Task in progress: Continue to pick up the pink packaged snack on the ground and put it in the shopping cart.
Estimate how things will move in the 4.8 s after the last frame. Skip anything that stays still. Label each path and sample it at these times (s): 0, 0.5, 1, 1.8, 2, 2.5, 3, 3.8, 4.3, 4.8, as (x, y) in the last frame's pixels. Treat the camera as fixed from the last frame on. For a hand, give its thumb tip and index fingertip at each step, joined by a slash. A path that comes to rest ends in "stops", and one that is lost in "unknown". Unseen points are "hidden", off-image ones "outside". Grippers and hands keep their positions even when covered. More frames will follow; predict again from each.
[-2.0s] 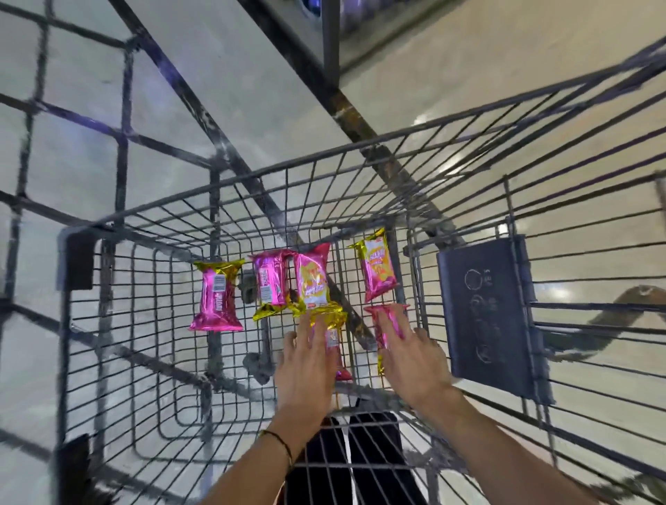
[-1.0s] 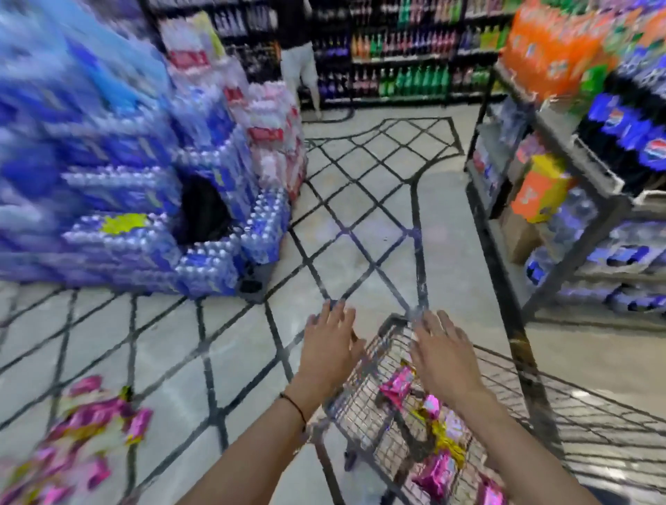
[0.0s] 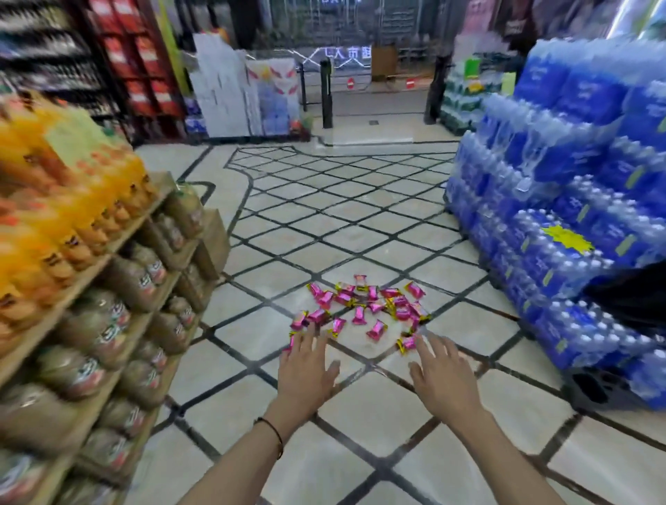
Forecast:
pink and gold snack packet: (295, 340) (295, 340) (295, 340) (295, 340) (295, 340) (295, 340) (296, 340) (287, 280) (277, 211) (286, 184)
pink and gold snack packet: (336, 327) (336, 327) (336, 327) (336, 327) (336, 327) (336, 327) (335, 325) (314, 275) (314, 205) (324, 184)
left hand: (338, 361)/(325, 329) (293, 305)/(284, 288) (303, 266)/(296, 257) (291, 264)/(288, 259) (294, 283)/(292, 276) (301, 333)/(298, 325) (299, 340)/(297, 331) (291, 279)/(288, 271) (280, 207)/(277, 200) (289, 181)/(285, 171)
right hand: (413, 364)/(416, 338) (341, 300)/(343, 283) (333, 261)/(332, 249) (320, 262)/(324, 258) (320, 280)/(324, 276) (326, 324)/(329, 318) (328, 325)/(333, 317) (307, 275)/(310, 263) (308, 206)/(309, 194) (320, 185)/(322, 172)

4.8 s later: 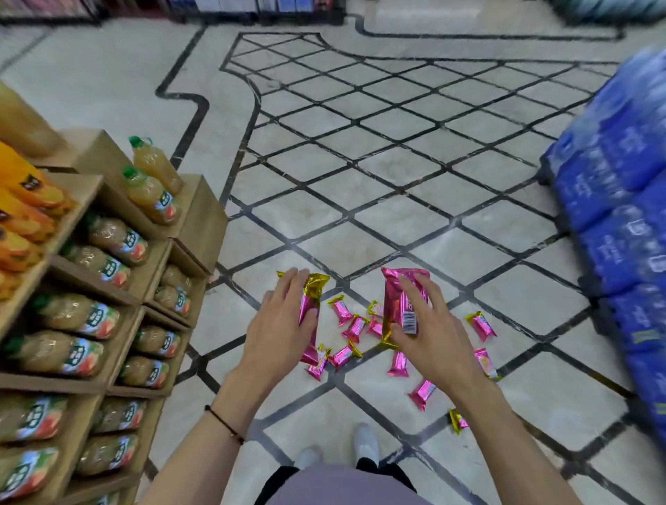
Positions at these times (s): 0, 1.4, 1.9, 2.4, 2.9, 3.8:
pink and gold snack packet: (305, 312) hidden hidden hidden hidden outside
pink and gold snack packet: (403, 305) hidden hidden hidden hidden outside

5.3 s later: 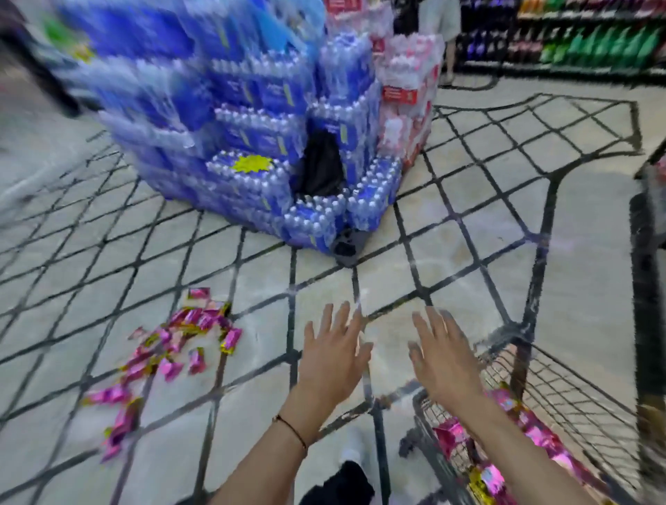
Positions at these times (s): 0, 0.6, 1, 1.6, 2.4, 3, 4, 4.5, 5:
pink and gold snack packet: (112, 446) (112, 446) (112, 446) (112, 446) (112, 446) (112, 446) (99, 449) (20, 442) outside
pink and gold snack packet: (125, 419) (125, 419) (125, 419) (125, 419) (125, 419) (125, 419) (124, 420) (65, 397) outside
left hand: (368, 345)/(356, 320) (86, 460)/(69, 441) outside outside outside (29, 446)/(25, 441) (99, 449)/(84, 445) (20, 438)/outside outside
right hand: (415, 344)/(420, 322) (178, 407)/(174, 379) (49, 427)/(51, 399) (9, 372)/(9, 358) outside (88, 405)/(81, 401) (132, 412)/(119, 416) (71, 398)/(63, 391) outside

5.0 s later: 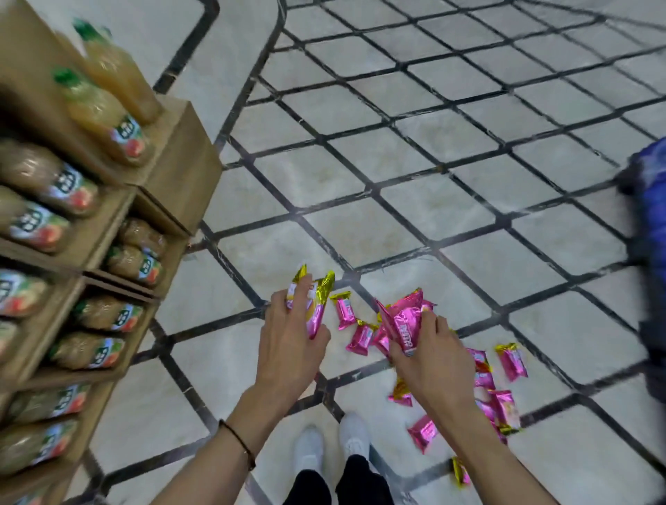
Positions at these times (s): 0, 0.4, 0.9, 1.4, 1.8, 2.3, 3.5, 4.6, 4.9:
pink and gold snack packet: (310, 305) (321, 299) (390, 286) (613, 431) outside hidden hidden outside outside
pink and gold snack packet: (407, 327) (491, 334) (630, 359) outside hidden hidden hidden hidden hidden
left hand: (322, 326)/(310, 273) (344, 333)/(315, 252) (427, 346)/(417, 226) outside unknown
right hand: (390, 345)/(421, 327) (470, 340)/(519, 325) (608, 363)/outside outside unknown

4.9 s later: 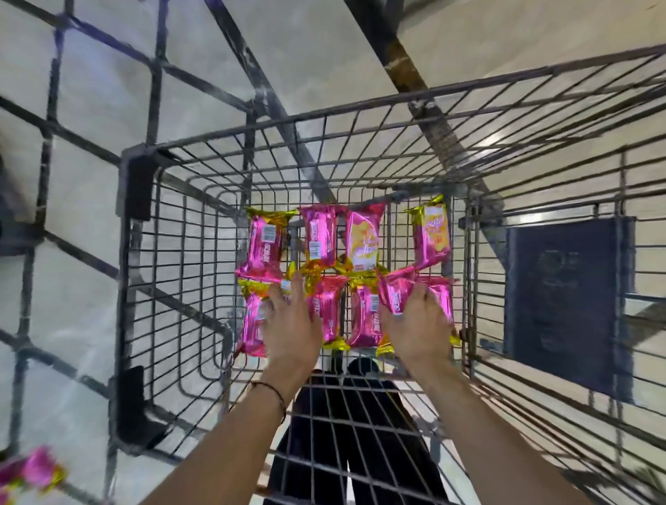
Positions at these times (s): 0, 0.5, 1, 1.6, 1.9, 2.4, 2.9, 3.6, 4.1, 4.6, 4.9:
pink and gold snack packet: (398, 302) (410, 304) (419, 330) hidden hidden hidden hidden hidden hidden hidden hidden
left hand: (314, 316)/(294, 273) (317, 314)/(295, 275) (321, 321)/(293, 271) outside unknown
right hand: (380, 303)/(420, 284) (388, 316)/(431, 296) (394, 327)/(418, 279) unknown

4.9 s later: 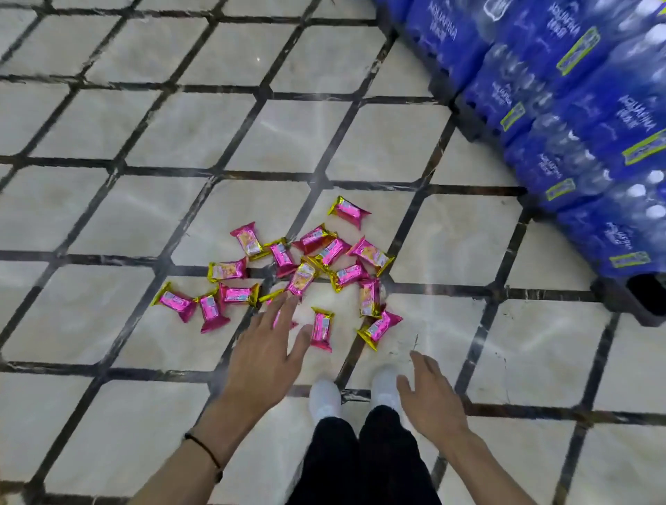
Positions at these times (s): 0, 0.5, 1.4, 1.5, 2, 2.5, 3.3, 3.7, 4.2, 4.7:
pink and gold snack packet: (322, 329) (322, 329) (325, 331) (327, 327) (351, 323) outside hidden hidden hidden hidden
pink and gold snack packet: (380, 327) (380, 327) (400, 336) (404, 332) (444, 318) outside hidden hidden hidden hidden
left hand: (311, 323)/(296, 296) (332, 338)/(325, 317) (332, 336)/(332, 311) (335, 332)/(335, 306) (361, 327)/(361, 277) outside/(597, 308) unknown
right hand: (402, 376)/(412, 351) (373, 329)/(389, 312) (390, 343)/(399, 321) (393, 342)/(402, 315) (426, 337)/(445, 287) outside unknown

